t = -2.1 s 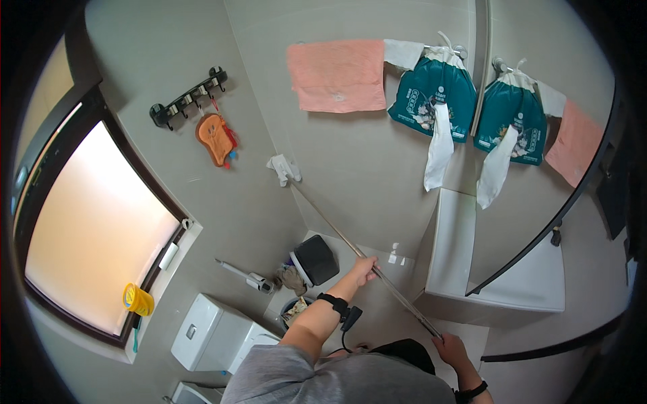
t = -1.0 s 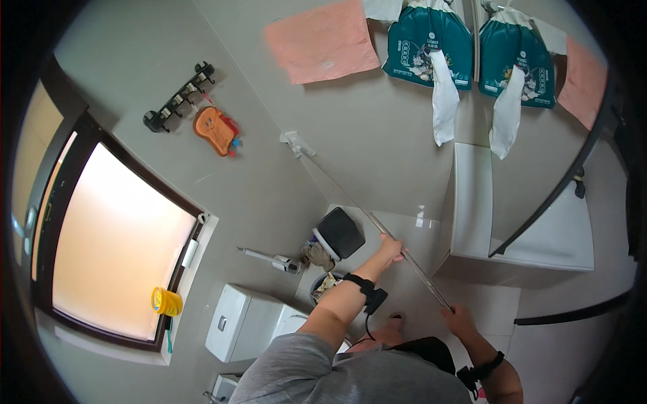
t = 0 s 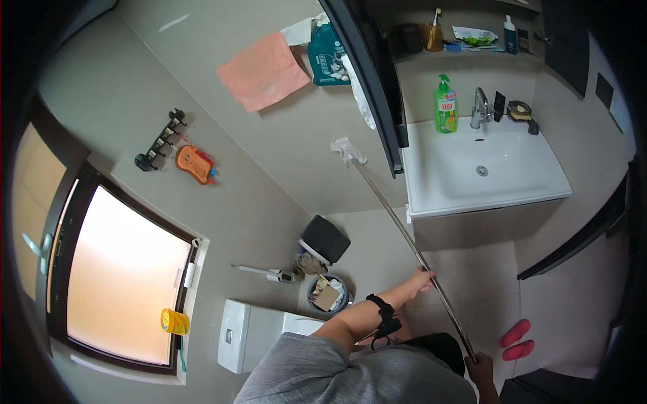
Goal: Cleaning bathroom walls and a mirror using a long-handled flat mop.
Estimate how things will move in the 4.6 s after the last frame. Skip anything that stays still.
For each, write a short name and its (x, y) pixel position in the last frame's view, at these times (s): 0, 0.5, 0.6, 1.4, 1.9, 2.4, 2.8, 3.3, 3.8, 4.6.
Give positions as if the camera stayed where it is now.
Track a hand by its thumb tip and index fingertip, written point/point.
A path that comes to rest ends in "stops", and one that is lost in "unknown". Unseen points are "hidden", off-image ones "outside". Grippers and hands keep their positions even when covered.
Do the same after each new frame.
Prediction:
long-handled flat mop: (412, 245) (409, 252) (406, 251) (421, 259) (419, 255) (412, 256) (412, 255) (408, 268) (406, 274) (425, 272)
left hand: (436, 273)/(433, 271) (428, 280)/(425, 273) (429, 282)/(424, 276) (438, 298)/(433, 288) (435, 290)/(429, 281) (429, 286)/(424, 278) (430, 285)/(428, 278) (423, 284)/(424, 289) (418, 270)/(416, 273) (438, 275)/(441, 277)
right hand: (467, 356)/(477, 364) (463, 371)/(469, 378) (461, 373)/(466, 379) (441, 390)/(445, 395) (441, 380)/(442, 389) (442, 377)/(445, 382) (441, 374)/(444, 379) (444, 381)/(451, 386) (465, 366)/(472, 369) (490, 382)/(495, 383)

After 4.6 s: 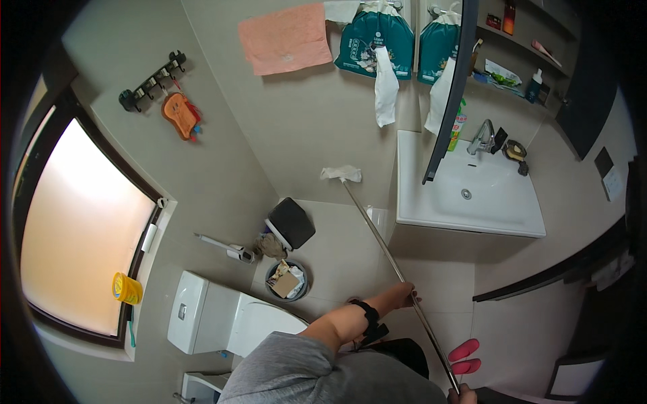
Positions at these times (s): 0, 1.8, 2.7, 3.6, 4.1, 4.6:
long-handled flat mop: (401, 278) (415, 233) (421, 240) (423, 237) (417, 237) (407, 237)
left hand: (412, 282)/(414, 285) (434, 260)/(435, 264) (437, 275)/(438, 280) (427, 249)/(425, 251) (426, 237)/(425, 242) (406, 227)/(409, 240)
right hand: (454, 390)/(459, 391) (466, 369)/(466, 370) (460, 366)/(461, 367) outside outside (458, 345)/(464, 348)

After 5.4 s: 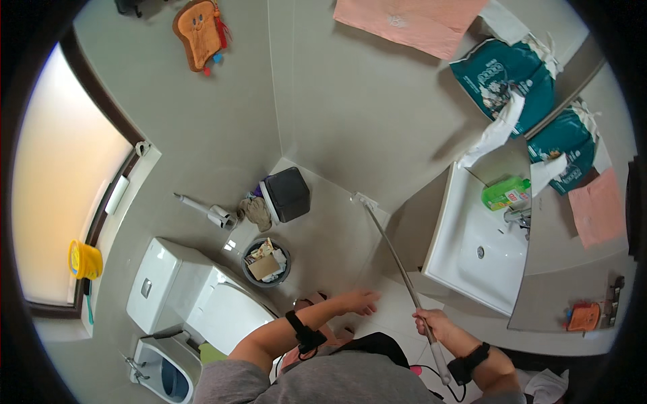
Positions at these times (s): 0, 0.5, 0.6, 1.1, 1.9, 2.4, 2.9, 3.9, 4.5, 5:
long-handled flat mop: (405, 278) (378, 302) (373, 303) (341, 302) (328, 313) (345, 304) (339, 309) (320, 309) (343, 300) (349, 303)
left hand: (378, 292)/(376, 298) (378, 343)/(385, 343) (365, 350)/(365, 343) (322, 369)/(315, 366) outside outside outside outside outside (244, 401)/(237, 400)
right hand: (417, 308)/(416, 316) (365, 303)/(368, 314) (355, 305)/(356, 316) (314, 325)/(315, 324) (313, 312)/(313, 312) (324, 329)/(326, 330) (316, 340)/(305, 346) (304, 310)/(303, 313) (318, 330)/(321, 326) (331, 323)/(330, 323)

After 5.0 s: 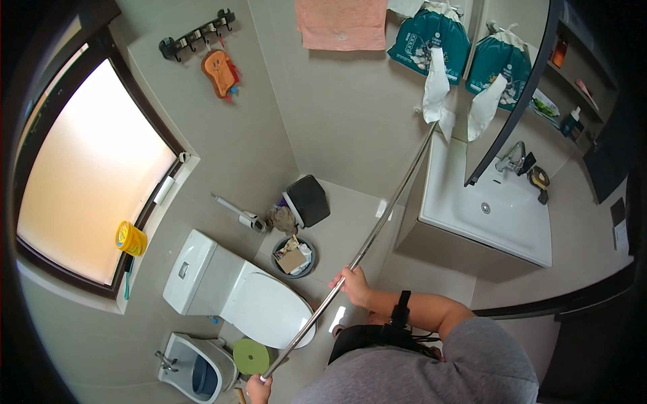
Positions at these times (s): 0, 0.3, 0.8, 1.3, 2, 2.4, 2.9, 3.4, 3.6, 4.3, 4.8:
long-handled flat mop: (359, 256) (357, 264) (355, 267) (349, 264) (317, 257) (312, 254) (327, 250) (333, 247) (339, 233) (342, 224) (334, 234)
left hand: (268, 376)/(262, 377) (267, 377)/(258, 378) (241, 386)/(236, 383) (247, 386)/(244, 383) (219, 386)/(215, 381) (204, 384)/(195, 379) (222, 379)/(214, 374) (244, 391)/(237, 390) (259, 386)/(254, 386) (267, 383)/(262, 384) (259, 378)/(250, 378)
right hand: (342, 268)/(341, 269) (344, 270)/(343, 273) (336, 280)/(334, 282) (329, 279)/(326, 282) (312, 253)/(312, 254) (315, 239)/(313, 243) (325, 238)/(324, 242) (318, 257)/(320, 258) (320, 254)/(323, 254) (325, 238)/(323, 246) (325, 231)/(323, 240)

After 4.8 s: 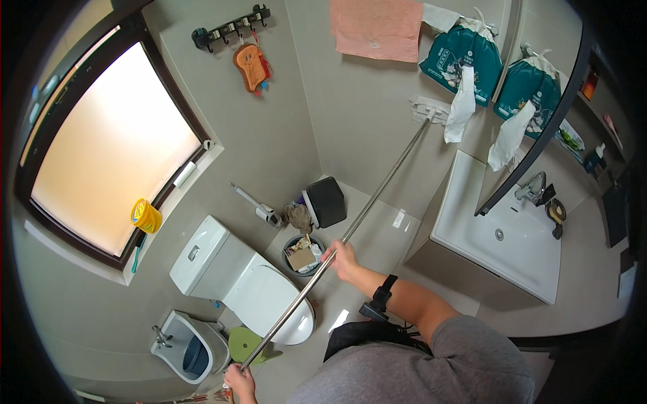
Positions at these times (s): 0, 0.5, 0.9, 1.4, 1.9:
long-handled flat mop: (344, 240) (356, 239) (347, 254) (344, 260) (325, 266)
left hand: (248, 367)/(239, 365) (254, 374)/(248, 372) (242, 365)/(232, 363) (228, 383)/(214, 378) (188, 393)/(188, 378)
right hand: (335, 236)/(332, 245) (352, 232)/(348, 241) (354, 235)/(350, 241) (362, 231)/(354, 237) (372, 209)/(368, 213)

